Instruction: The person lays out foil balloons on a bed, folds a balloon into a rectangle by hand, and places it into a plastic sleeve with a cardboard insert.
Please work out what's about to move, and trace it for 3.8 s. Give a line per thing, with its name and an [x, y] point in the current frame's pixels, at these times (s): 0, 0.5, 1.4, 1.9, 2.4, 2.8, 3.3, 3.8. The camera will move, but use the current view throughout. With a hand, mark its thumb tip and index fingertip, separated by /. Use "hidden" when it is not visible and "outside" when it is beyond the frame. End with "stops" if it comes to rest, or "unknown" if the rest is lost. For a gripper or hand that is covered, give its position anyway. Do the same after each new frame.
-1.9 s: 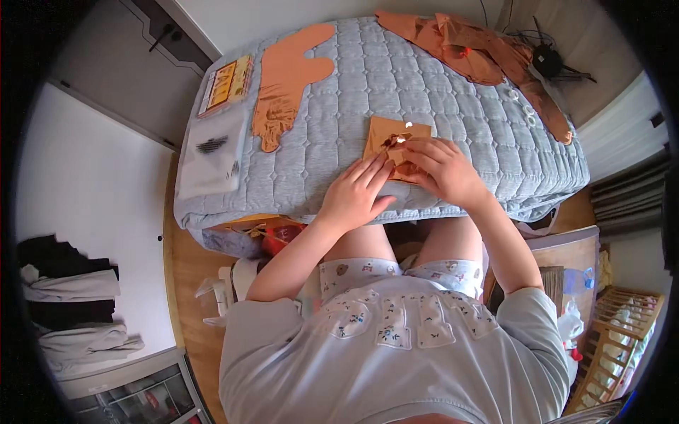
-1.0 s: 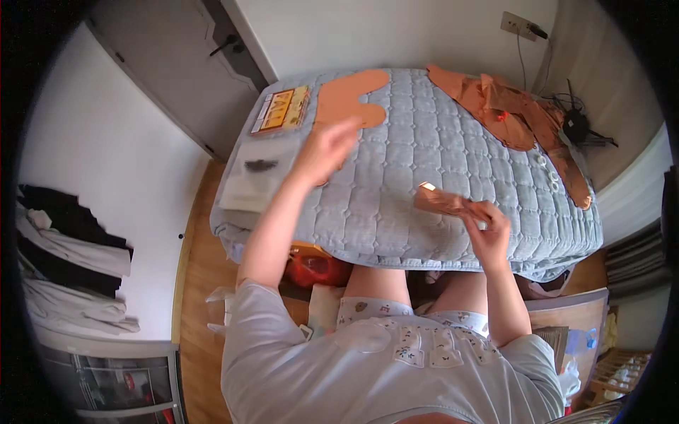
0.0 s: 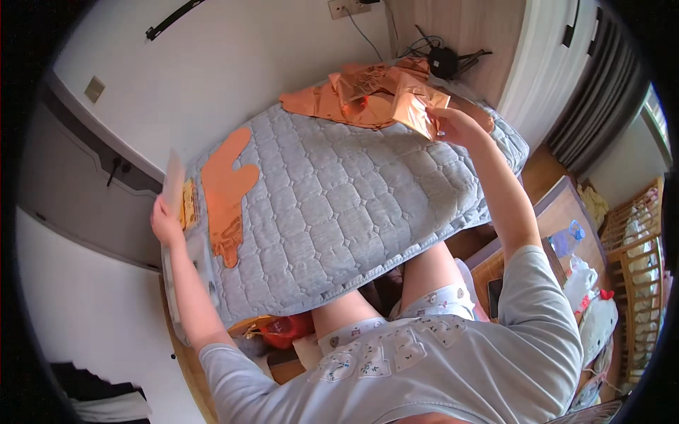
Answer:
folded copper foil balloon: [418, 107] [355, 147] [356, 199] [357, 201] [351, 208] [351, 210] [356, 209] [358, 206]
printed cardboard insert: [173, 185] [340, 205] [353, 216] stops
left hand: [164, 199]/[162, 196] [313, 233]/[309, 216] [354, 218]/[334, 188] [349, 214]/[334, 187] [349, 216]/[336, 187] [348, 235]/[347, 196] [347, 244]/[348, 199] [348, 244]/[348, 198]
right hand: [429, 108]/[426, 112] [366, 137]/[351, 143] [362, 196]/[368, 178] [360, 198]/[366, 175] [359, 210]/[349, 182] [360, 212]/[351, 181] [387, 231]/[352, 182] [380, 219]/[351, 169]

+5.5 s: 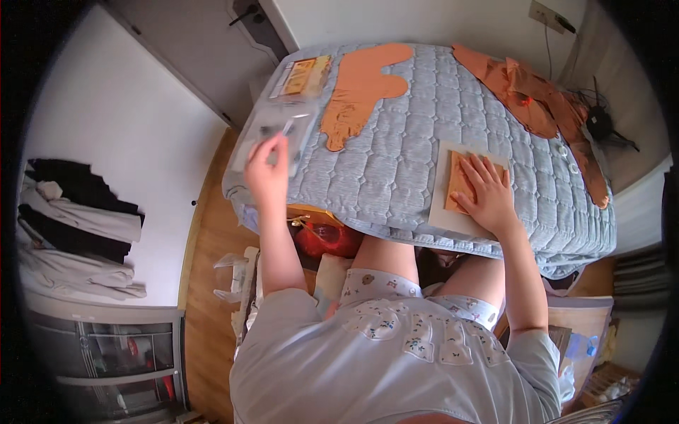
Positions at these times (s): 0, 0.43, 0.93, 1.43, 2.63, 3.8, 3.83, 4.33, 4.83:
folded copper foil balloon: [475, 185] [477, 178] [493, 159] [497, 157] [485, 172] [483, 176] [483, 176] [476, 172] [470, 165]
printed cardboard insert: [471, 190] [474, 182] [488, 165] [491, 160] [482, 178] [481, 182] [481, 182] [476, 178] [468, 169]
clear plastic sleeve: [278, 129] [377, 168] [384, 173] [405, 170] [416, 161] [420, 161] [421, 162] [421, 159] [426, 159]
left hand: [278, 142]/[274, 138] [404, 187]/[391, 170] [424, 166]/[408, 141] [437, 161]/[426, 137] [459, 150]/[437, 125] [453, 157]/[440, 135] [453, 158]/[441, 135] stops
right hand: [459, 192]/[468, 157] [459, 185]/[470, 153] [475, 157]/[492, 135] [479, 152]/[499, 134] [471, 168]/[482, 148] [470, 174]/[480, 152] [470, 174]/[480, 151] [466, 171]/[472, 148] [455, 164]/[460, 141]

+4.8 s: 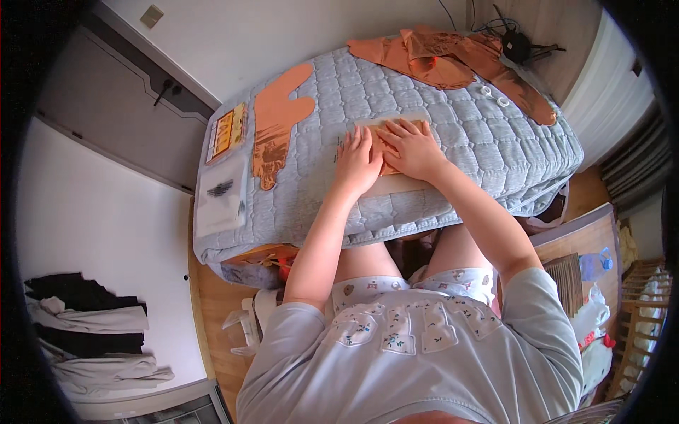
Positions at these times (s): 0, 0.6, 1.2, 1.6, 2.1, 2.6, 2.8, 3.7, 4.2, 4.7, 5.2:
folded copper foil balloon: [399, 148] [395, 147] [368, 156] [364, 158] [337, 160] [355, 163] [386, 145] [390, 148] [392, 149] stops
printed cardboard insert: [395, 154] [393, 153] [365, 160] [360, 163] [336, 166] [353, 169] [384, 150] [387, 152] stops
clear plastic sleeve: [355, 161] [355, 160] [353, 164] [350, 165] [336, 167] [354, 170] [385, 151] [388, 153] stops
thin translucent straw: hidden hidden hidden hidden hidden hidden [533, 81] [467, 148] [448, 146] [422, 131] hidden
left hand: [377, 150]/[363, 128] [377, 158]/[368, 138] [379, 165]/[372, 141] [378, 158]/[367, 132] [372, 158]/[367, 137] [390, 186]/[398, 157] [406, 181]/[424, 151] [403, 164]/[401, 128] [406, 163]/[401, 127] [407, 163]/[395, 118] [410, 164]/[401, 119]
right hand: [384, 153]/[381, 130] [375, 153]/[383, 122] [375, 138]/[382, 113] [394, 175]/[390, 162] [382, 180]/[373, 166] [480, 123]/[479, 117] [532, 92]/[533, 87] [483, 147]/[482, 145] [460, 153]/[463, 151] [439, 147]/[447, 145] [417, 188]/[416, 182]

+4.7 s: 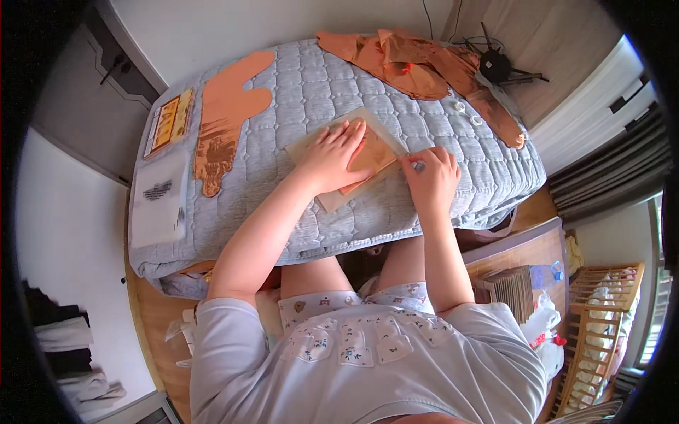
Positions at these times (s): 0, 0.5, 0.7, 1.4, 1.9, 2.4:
folded copper foil balloon: [353, 157] [358, 156] [360, 160] [366, 177] [363, 188] [359, 208]
printed cardboard insert: [348, 160] [352, 159] [354, 163] [362, 179] [360, 189] [355, 209]
clear plastic sleeve: [349, 162] [352, 163] [351, 163] [363, 183] [360, 194] [355, 211]
right hand: [407, 161]/[415, 159] [380, 203]/[380, 198] [378, 205]/[379, 199] [424, 221]/[425, 193] [413, 219]/[413, 214] [408, 245]/[410, 238]

